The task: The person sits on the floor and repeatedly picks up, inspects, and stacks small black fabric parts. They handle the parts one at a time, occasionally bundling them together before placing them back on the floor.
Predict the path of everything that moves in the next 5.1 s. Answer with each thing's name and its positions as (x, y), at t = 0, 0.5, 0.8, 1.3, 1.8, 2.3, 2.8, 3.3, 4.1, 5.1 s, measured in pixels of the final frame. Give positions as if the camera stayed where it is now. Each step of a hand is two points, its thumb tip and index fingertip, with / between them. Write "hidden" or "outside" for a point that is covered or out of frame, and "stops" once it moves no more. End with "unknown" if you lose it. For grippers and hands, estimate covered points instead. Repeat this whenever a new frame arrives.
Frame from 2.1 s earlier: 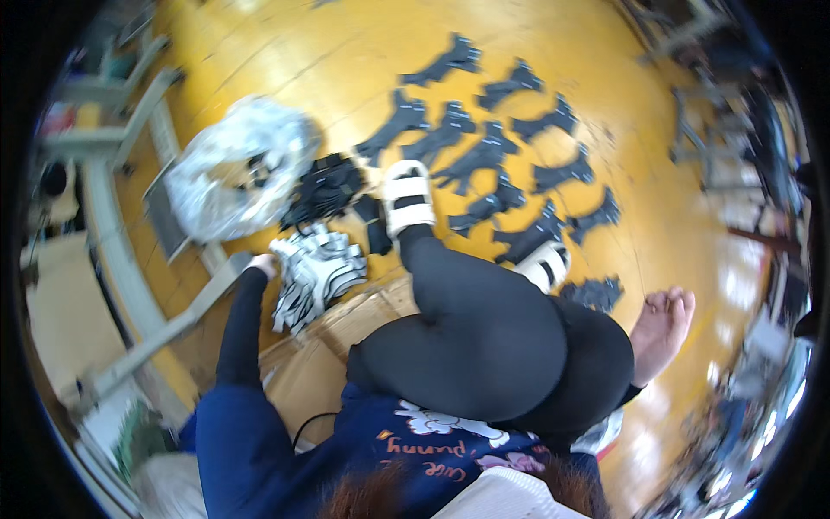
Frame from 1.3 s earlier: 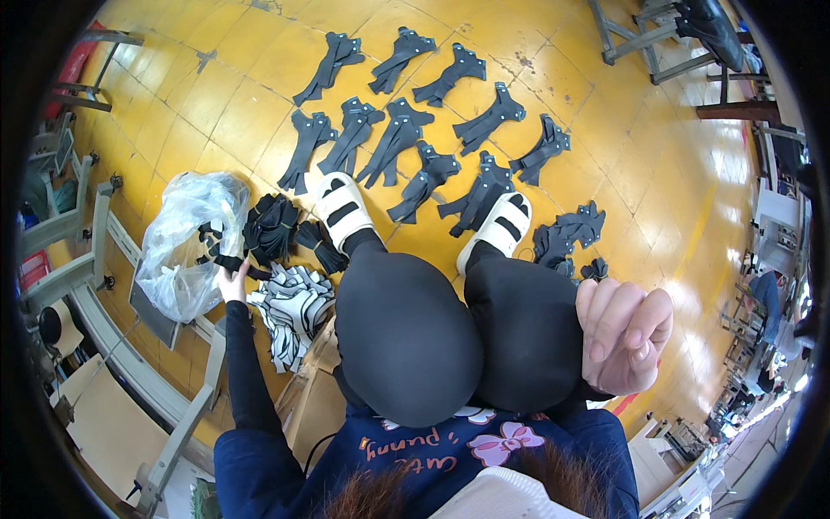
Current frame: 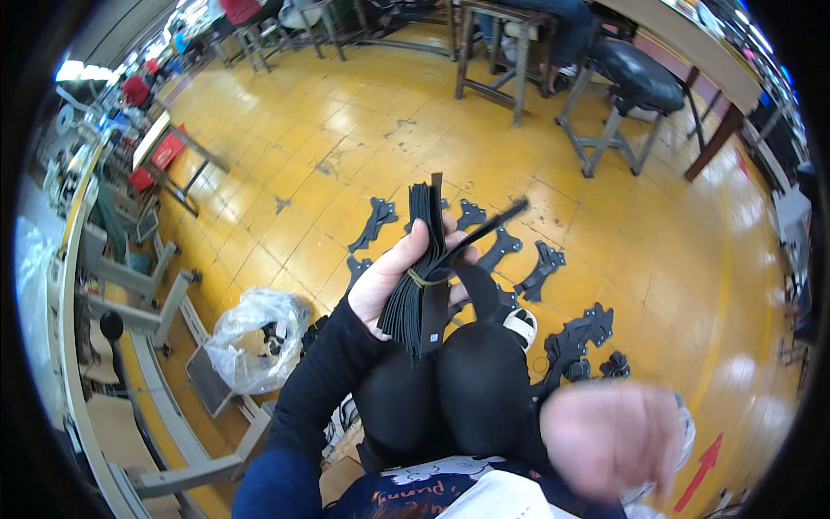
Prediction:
bundle of black fabric strips: (425, 272) (501, 238) (498, 251) (543, 288) (533, 245) (528, 263) (534, 266) (534, 267) (540, 282) (538, 285)
left hand: (405, 223)/(447, 221) (503, 184)/(534, 188) (508, 209)/(541, 209) (546, 312)/(571, 246) (523, 214)/(546, 213) (550, 253)/(553, 215) (557, 281)/(559, 226) (551, 285)/(556, 240) (549, 280)/(558, 257) (550, 282)/(553, 262)
right hand: (625, 378)/(646, 360) (516, 311)/(540, 299) (491, 317)/(511, 281) (604, 279)/(603, 265) (565, 293)/(569, 278) (550, 290)/(582, 258) (561, 291)/(582, 267) (567, 288)/(590, 267) (565, 285)/(582, 274) (569, 286)/(576, 289)

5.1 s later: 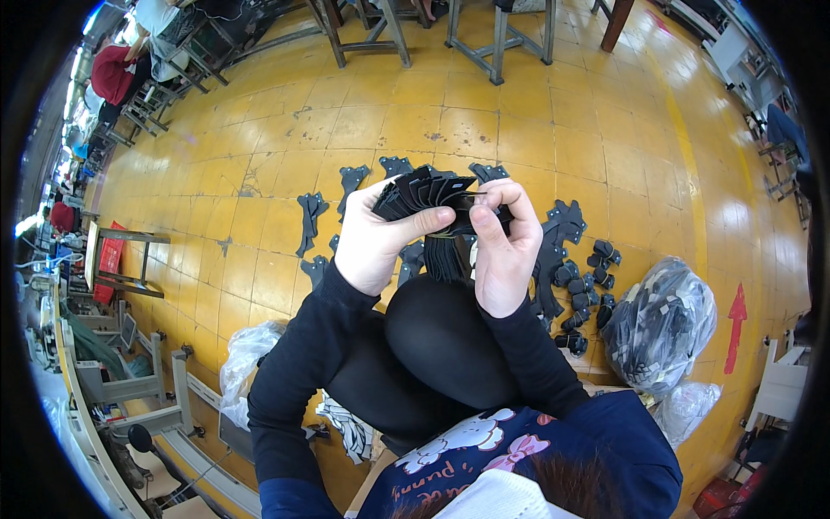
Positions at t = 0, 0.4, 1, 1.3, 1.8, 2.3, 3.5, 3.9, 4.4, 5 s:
bundle of black fabric strips: (441, 223) (448, 227) (448, 229) (455, 229) (454, 238) (452, 239) (476, 242) (247, 231) (350, 349) (365, 345)
left hand: (448, 215)/(445, 191) (452, 223)/(452, 202) (446, 215)/(448, 195) (446, 213)/(450, 188) (452, 224)/(456, 206) (455, 230)/(455, 209) (462, 229)/(471, 192) (298, 204)/(295, 189) (362, 351)/(340, 346) (372, 341)/(349, 350)
right hand: (472, 209)/(484, 209) (464, 209)/(473, 195) (466, 212)/(485, 203) (477, 207)/(493, 199) (462, 215)/(473, 197) (468, 213)/(476, 191) (508, 208)/(530, 199) (491, 246)/(496, 187) (513, 231)/(482, 244) (522, 236)/(499, 249)

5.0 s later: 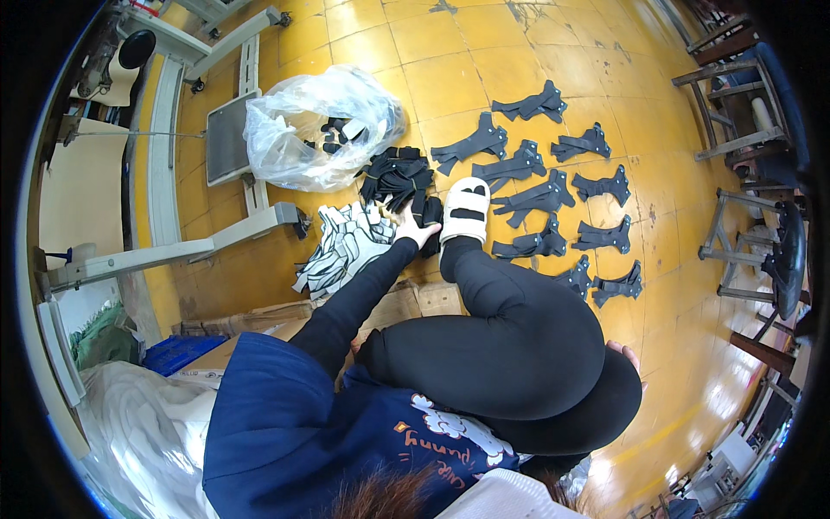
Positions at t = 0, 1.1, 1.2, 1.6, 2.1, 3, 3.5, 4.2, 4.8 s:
bundle of black fabric strips: (429, 223) (425, 241) stops
bundle of black fabric strips: hidden (433, 164) (469, 147) (701, 280) (691, 390) (674, 369) (682, 397) (688, 392) (692, 379)
left hand: (434, 226)/(407, 202) (452, 182)/(438, 176) (461, 161)/(457, 153) (689, 212)/(700, 242) (673, 383)/(712, 365) (680, 346)/(665, 342) (673, 391)/(702, 358) (691, 385)/(701, 371) (706, 361)/(706, 357)
right hand: (630, 380)/(609, 356) (633, 362)/(614, 339) (635, 360)/(616, 336) (653, 340)/(704, 322) (691, 391)/(713, 393) (674, 378)/(698, 371) (692, 396)/(699, 381) (692, 395)/(701, 383) (693, 395)/(710, 376)

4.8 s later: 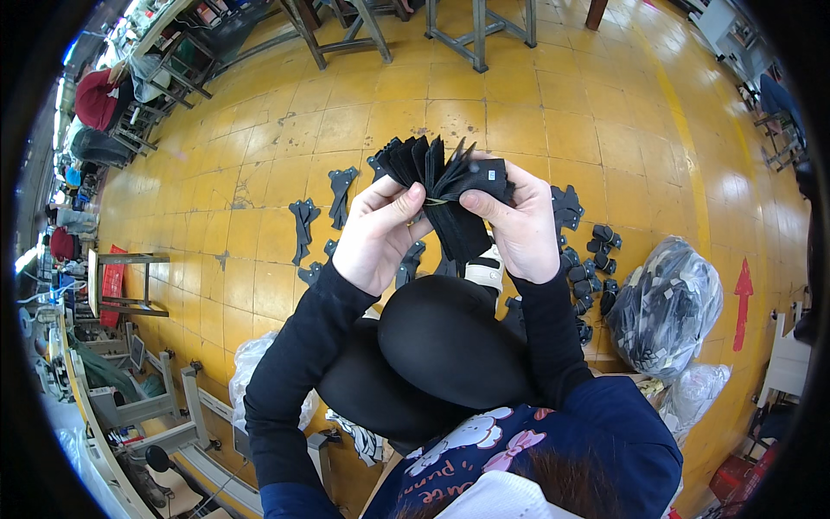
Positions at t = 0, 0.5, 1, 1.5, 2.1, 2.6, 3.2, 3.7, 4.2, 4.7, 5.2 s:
bundle of black fabric strips: (445, 197) (439, 192) (451, 189) (462, 197) (469, 208) (471, 216) (293, 237) (357, 365) (363, 368) (363, 368) hidden
bundle of black fabric strips: hidden hidden hidden hidden hidden hidden hidden (327, 371) (328, 362) (290, 336) (328, 210)
left hand: (412, 185)/(429, 168) (406, 180)/(425, 166) (434, 205)/(436, 176) (440, 207)/(443, 184) (446, 220)/(448, 187) (433, 207)/(449, 185) (325, 224)/(307, 193) (380, 361)/(370, 365) (337, 362)/(328, 377) (285, 337)/(294, 328) (306, 207)/(332, 186)
right hand: (462, 196)/(459, 156) (458, 201)/(458, 153) (469, 202)/(469, 146) (464, 200)/(472, 167) (459, 212)/(466, 188) (468, 225)/(472, 207) (457, 244)/(458, 167) (456, 259)/(433, 234) (459, 250)/(437, 227) (431, 275)/(416, 253) (388, 268)/(377, 204)

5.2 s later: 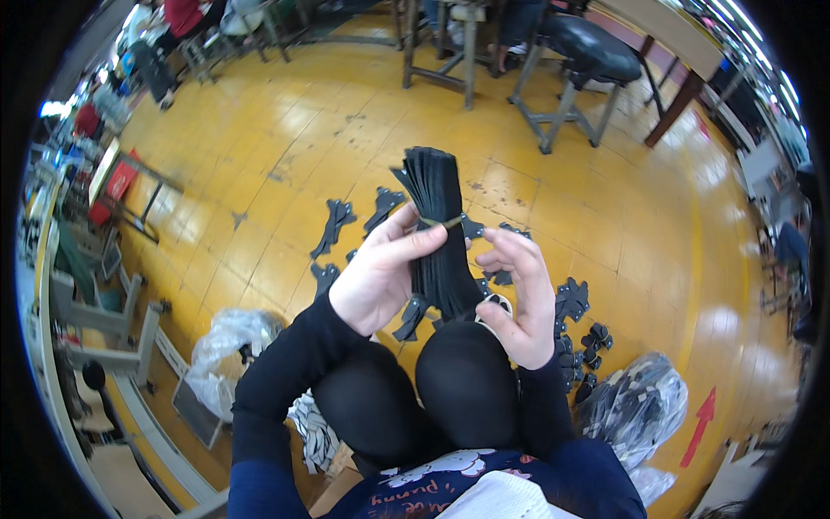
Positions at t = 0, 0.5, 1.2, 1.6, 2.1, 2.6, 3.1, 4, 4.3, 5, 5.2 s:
bundle of black fabric strips: (441, 231) (528, 281) (518, 264) (519, 266) (529, 267) (527, 268) (541, 274) (537, 268) (535, 265) (519, 261) (519, 258)
left hand: (429, 220)/(447, 211) (541, 274)/(549, 260) (528, 257)/(535, 240) (529, 261)/(536, 240) (525, 245)/(537, 233) (529, 249)/(531, 235) (543, 278)/(536, 224) (527, 245)/(534, 222) (527, 256)/(533, 236) (498, 224)/(516, 223) (499, 221)/(516, 221)
right hand: (473, 301)/(493, 246) (560, 268)/(571, 249) (574, 275)/(581, 254) (555, 265)/(561, 249) (572, 268)/(575, 247) (543, 265)/(554, 246) (568, 261)/(566, 251) (550, 263)/(559, 243) (536, 263)/(553, 246) (530, 270)/(548, 236) (528, 272)/(547, 238)

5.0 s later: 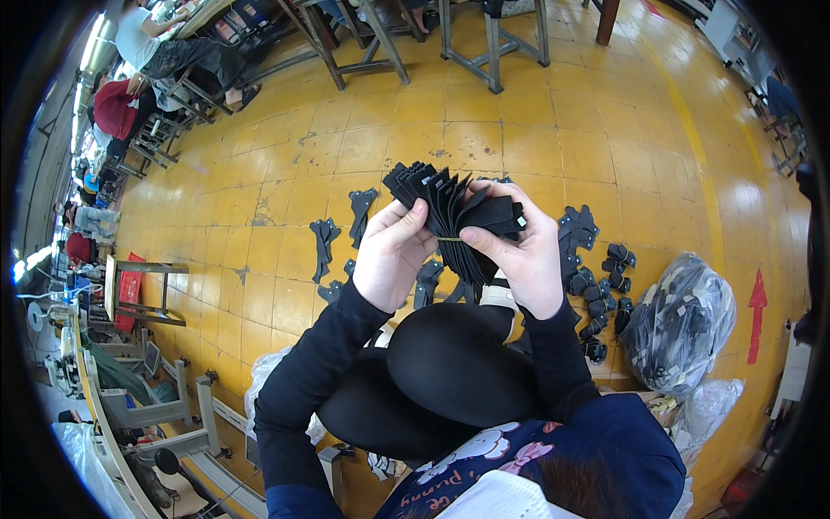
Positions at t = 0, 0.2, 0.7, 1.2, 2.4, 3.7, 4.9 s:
bundle of black fabric strips: (454, 228) (451, 226) (449, 226) (464, 228) (388, 380) (389, 380) hidden
bundle of black fabric strips: hidden hidden hidden hidden (340, 383) (346, 380) (395, 257)
left hand: (413, 201)/(438, 191) (410, 198)/(434, 189) (405, 198)/(430, 193) (470, 241)/(462, 182) (401, 386)/(381, 384) (348, 391)/(337, 390) (396, 253)/(404, 239)
right hand: (461, 236)/(472, 191) (460, 239)/(471, 193) (455, 242)/(466, 195) (472, 220)/(479, 179) (441, 293)/(431, 270) (443, 280)/(431, 268) (432, 293)/(433, 235)

